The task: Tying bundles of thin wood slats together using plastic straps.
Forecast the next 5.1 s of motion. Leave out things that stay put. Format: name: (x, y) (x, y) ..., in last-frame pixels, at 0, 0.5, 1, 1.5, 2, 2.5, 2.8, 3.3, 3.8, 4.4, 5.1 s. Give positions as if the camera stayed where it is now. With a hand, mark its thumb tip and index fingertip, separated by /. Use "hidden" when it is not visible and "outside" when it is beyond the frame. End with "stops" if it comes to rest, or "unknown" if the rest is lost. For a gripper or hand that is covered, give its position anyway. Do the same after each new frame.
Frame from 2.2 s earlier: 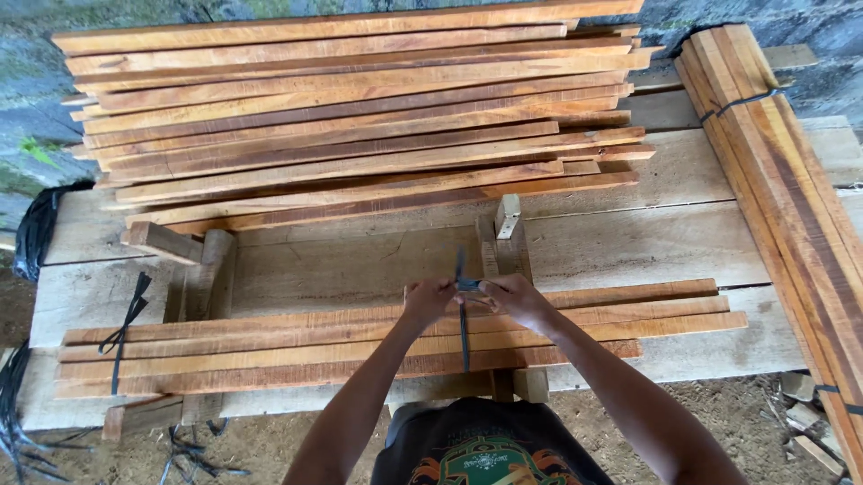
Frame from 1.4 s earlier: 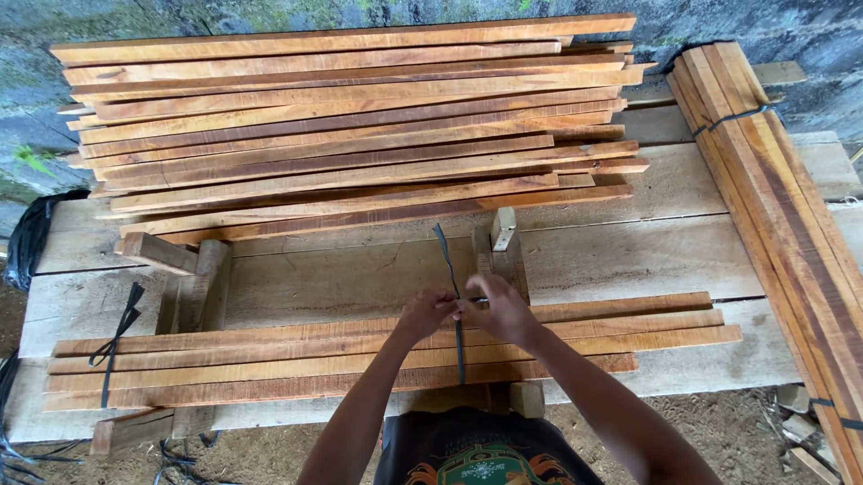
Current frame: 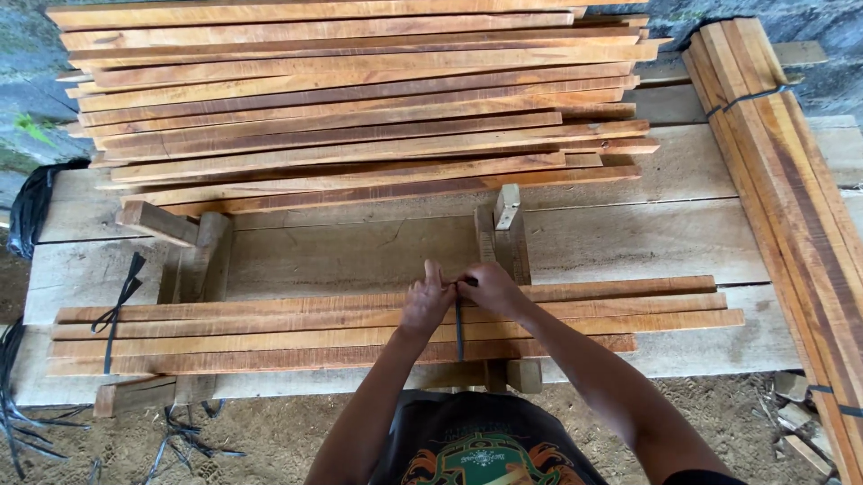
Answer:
left hand: (456, 284)/(440, 277) (453, 285)/(445, 281) (458, 287)/(456, 284) (456, 295)/(451, 306) (444, 340)/(443, 340) (419, 301)/(435, 313) (430, 287)/(435, 283) (451, 287)/(445, 281) stops
right hand: (452, 278)/(462, 289) (467, 285)/(465, 285) (466, 282)/(464, 282) (479, 286)/(468, 281) (468, 256)/(450, 261) (463, 272)/(458, 264) (461, 289)/(462, 287) (448, 285)/(458, 278) (449, 283)/(464, 278) (461, 269)/(467, 274) (469, 263)/(468, 266)

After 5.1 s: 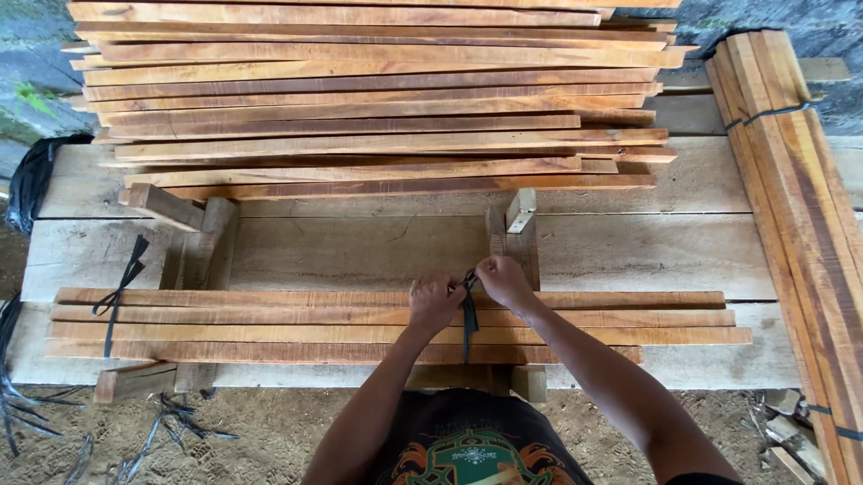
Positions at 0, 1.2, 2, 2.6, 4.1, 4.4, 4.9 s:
black plastic strap: (468, 303) (462, 302) (458, 325) (459, 303) stops
left hand: (461, 288)/(457, 290) (458, 275)/(451, 292) (457, 298)/(460, 296) (455, 318)/(459, 294) (457, 291)/(446, 287) (451, 285)/(443, 287) (462, 292)/(454, 284)
right hand: (480, 270)/(478, 272) (488, 247)/(482, 256) (451, 262)/(449, 267) (468, 275)/(467, 277) (460, 285)/(457, 282) (458, 288)/(460, 288) (465, 287)/(466, 286)

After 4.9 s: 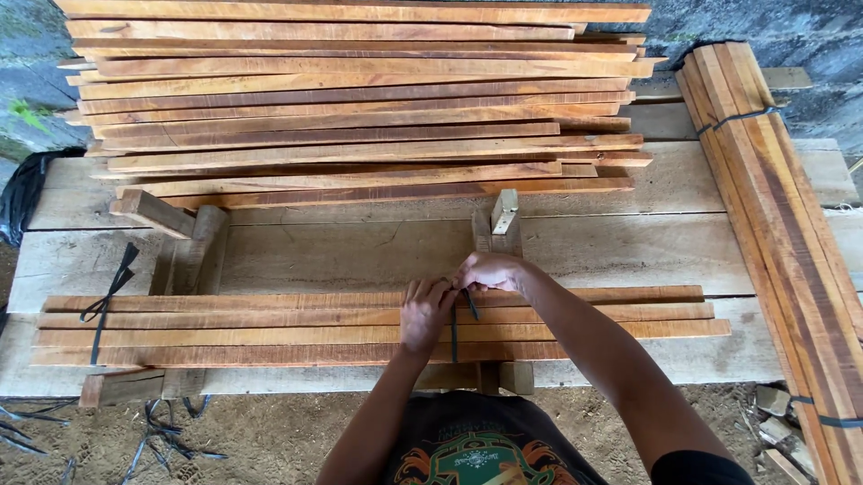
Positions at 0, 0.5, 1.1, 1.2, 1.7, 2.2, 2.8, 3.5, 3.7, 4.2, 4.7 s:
bundle of wood slats: (380, 329) (380, 329) (380, 329) (380, 329) (380, 329) (374, 325) (355, 332) (348, 285) (359, 280) (364, 268) (351, 266)
black plastic strap: (454, 310) (452, 314) (451, 307) (450, 308) (447, 307) (450, 336) (453, 319) hidden hidden hidden (439, 295)
left hand: (457, 292)/(449, 285) (448, 292)/(439, 300) (452, 296)/(441, 302) (452, 302)/(442, 304) (450, 308)/(440, 323) (333, 313)/(329, 290) (254, 361)/(265, 318) (252, 308)/(253, 262) (252, 301)/(243, 272) (240, 299)/(229, 276) (248, 291)/(231, 263)
right hand: (459, 288)/(461, 287) (461, 291)/(443, 277) (448, 270)/(445, 276) (434, 266)/(447, 277) (429, 264)/(435, 263) (413, 266)/(421, 253) (424, 352)/(397, 316) (410, 296)/(422, 259) (414, 294)/(436, 266) (409, 286)/(427, 257) (407, 282)/(428, 253)

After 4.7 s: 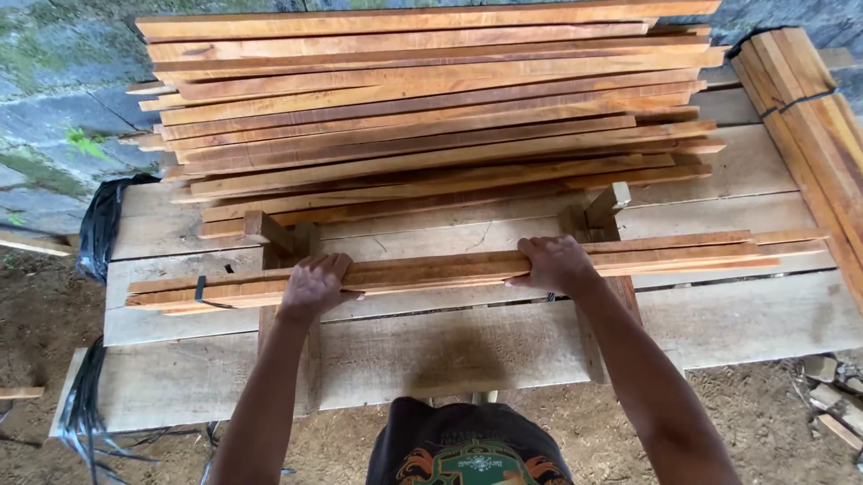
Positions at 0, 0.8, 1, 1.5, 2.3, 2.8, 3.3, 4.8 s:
bundle of wood slats: (469, 271) (471, 296) (471, 313) (464, 270) (460, 262) (471, 268) (466, 280) (471, 280)
black plastic strap: (552, 295) (551, 269) (550, 262) (550, 246) (544, 240) (550, 252) (590, 245) (588, 249)
left hand: (353, 303)/(340, 276) (351, 324)/(344, 296) (357, 341)/(345, 311) (369, 275)/(353, 243) (382, 288)/(362, 248) (358, 297)/(379, 253) (353, 313)/(366, 272) (361, 300)/(361, 271)
right hand: (513, 284)/(529, 255) (517, 309)/(532, 281) (520, 323)/(535, 297) (496, 263)/(503, 233) (484, 283)/(498, 241) (513, 286)/(485, 242) (528, 295)/(509, 260) (514, 288)/(512, 256)

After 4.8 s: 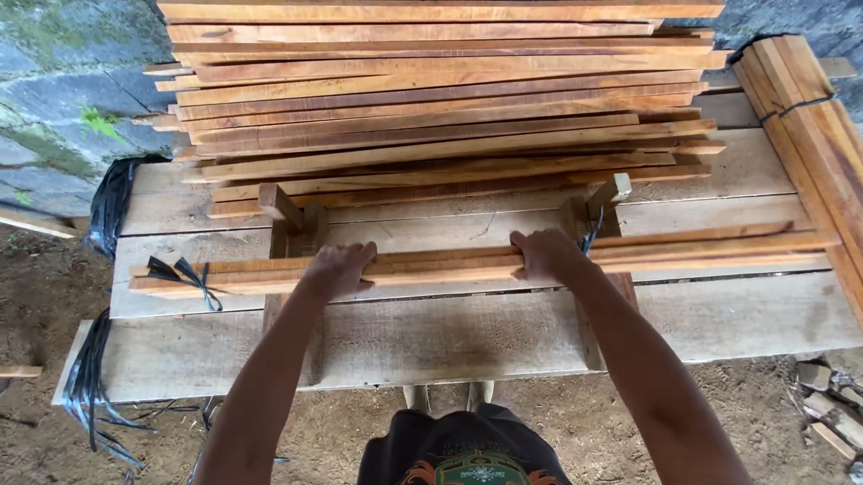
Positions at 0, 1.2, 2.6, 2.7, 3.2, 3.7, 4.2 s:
bundle of wood slats: (475, 265) (472, 254) (485, 252) (486, 243) (520, 212) (639, 267) outside
black plastic strap: (591, 237) (551, 229) (568, 227) (592, 231) (741, 233) outside outside
left hand: (366, 284)/(367, 256) (375, 271)/(369, 235) (400, 264)/(395, 277) (404, 260)/(390, 268) (434, 232)/(403, 225) (540, 241)/(509, 216) (848, 274)/(758, 248)
right hand: (517, 275)/(515, 244) (489, 261)/(506, 221) (480, 229)/(514, 236) (494, 216)/(530, 225) (602, 213)/(636, 203) (738, 293)/(772, 300) outside

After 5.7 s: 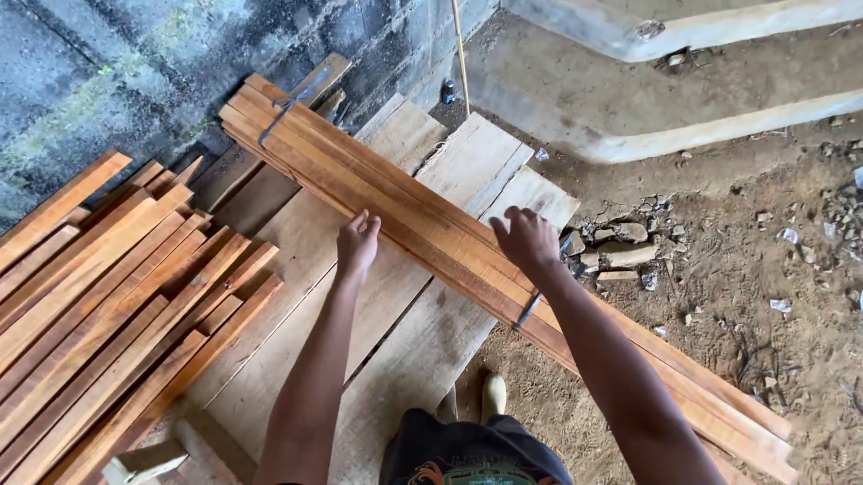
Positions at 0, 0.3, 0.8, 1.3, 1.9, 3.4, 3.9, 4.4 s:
bundle of wood slats: (465, 259) (466, 253) (446, 245) (457, 251) (456, 246) (308, 235) stops
black plastic strap: (542, 290) (544, 272) (528, 263) (534, 277) (526, 273) outside hidden hidden
left hand: (377, 216)/(366, 211) (401, 237)/(363, 225) (398, 236)/(357, 225) (401, 247)/(404, 224) (418, 277)/(428, 237) outside outside outside
right hand: (490, 223)/(506, 220) (452, 292)/(464, 214) (439, 289)/(432, 225) (438, 286)/(441, 228) (439, 292)/(445, 230) outside outside outside

